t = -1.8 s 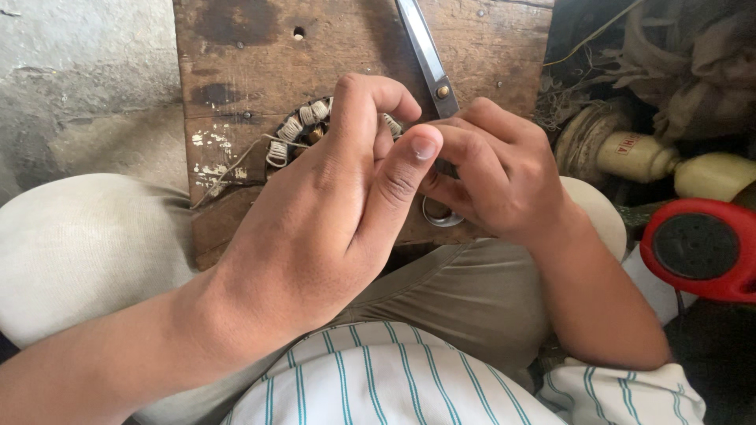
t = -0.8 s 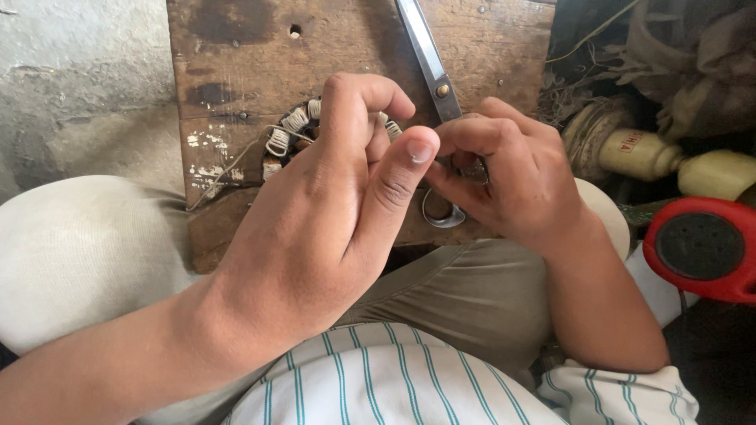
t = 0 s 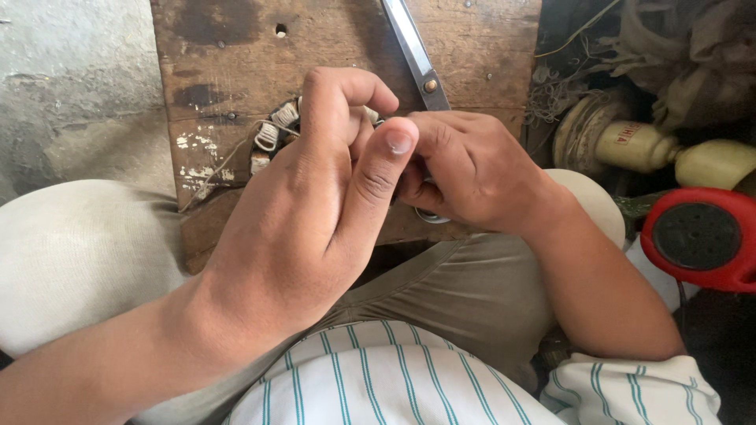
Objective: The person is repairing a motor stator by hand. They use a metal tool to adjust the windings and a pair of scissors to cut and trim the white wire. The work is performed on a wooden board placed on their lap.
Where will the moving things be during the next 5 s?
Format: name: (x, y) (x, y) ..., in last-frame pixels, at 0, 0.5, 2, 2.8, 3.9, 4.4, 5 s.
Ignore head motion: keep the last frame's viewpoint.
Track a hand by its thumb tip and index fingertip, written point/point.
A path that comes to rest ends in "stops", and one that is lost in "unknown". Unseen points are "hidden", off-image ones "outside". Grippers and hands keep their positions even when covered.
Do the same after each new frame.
left hand: (396, 136)/(381, 117) (391, 134)/(372, 113) (409, 145)/(377, 117) (405, 147)/(374, 120) (408, 163)/(378, 137) (412, 162)/(380, 136) (425, 173)/(388, 140)
right hand: (382, 176)/(386, 129) (404, 167)/(413, 114) (407, 172)/(411, 127) (412, 170)/(429, 144) (419, 161)/(433, 140) (402, 175)/(419, 163) (384, 181)/(412, 159)

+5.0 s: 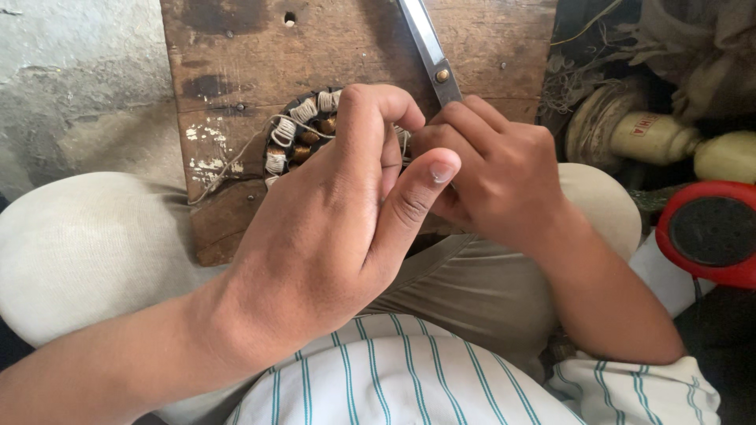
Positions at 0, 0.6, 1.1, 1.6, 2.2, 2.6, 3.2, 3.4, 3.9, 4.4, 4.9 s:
round motor stator with white windings: (339, 155) (322, 151) (335, 146) (339, 153) (337, 152) (346, 152) (335, 152) stops
thin white wire: (406, 145) (444, 127) hidden hidden hidden hidden hidden (399, 132) (403, 137) stops
left hand: (445, 166)/(404, 132) (414, 142)/(384, 119) (428, 144)/(391, 118) (414, 131)/(393, 127) (420, 140)/(394, 131) (422, 136)/(393, 131) (420, 138)/(388, 125) (423, 142)/(388, 125) (428, 147)/(392, 130) stops
right hand: (397, 174)/(426, 151) (435, 140)/(455, 127) (422, 153)/(431, 129) (413, 141)/(425, 119) (413, 154)/(425, 131) (415, 147)/(432, 129) (418, 157)/(422, 130) (418, 159)/(424, 131) (420, 165)/(426, 134) (426, 151)/(428, 132) (426, 153)/(429, 132)

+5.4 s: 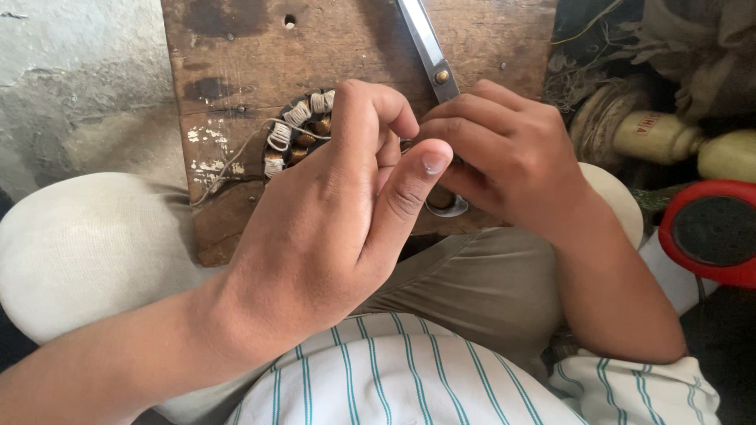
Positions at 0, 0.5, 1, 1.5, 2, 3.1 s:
round motor stator with white windings: (338, 156) (356, 161) (352, 159) (346, 166) (350, 166) (349, 175)
thin white wire: (408, 144) (417, 156) hidden hidden hidden (408, 151)
left hand: (434, 158)/(397, 138) (447, 169)/(404, 149) (426, 145)/(392, 131) (419, 145)/(389, 134) (418, 146)/(390, 136) (403, 146)/(381, 131)
right hand: (413, 159)/(427, 132) (423, 154)/(455, 144) (417, 168)/(437, 147) (406, 160)/(415, 133) (397, 177)/(401, 143) (414, 155)/(428, 143)

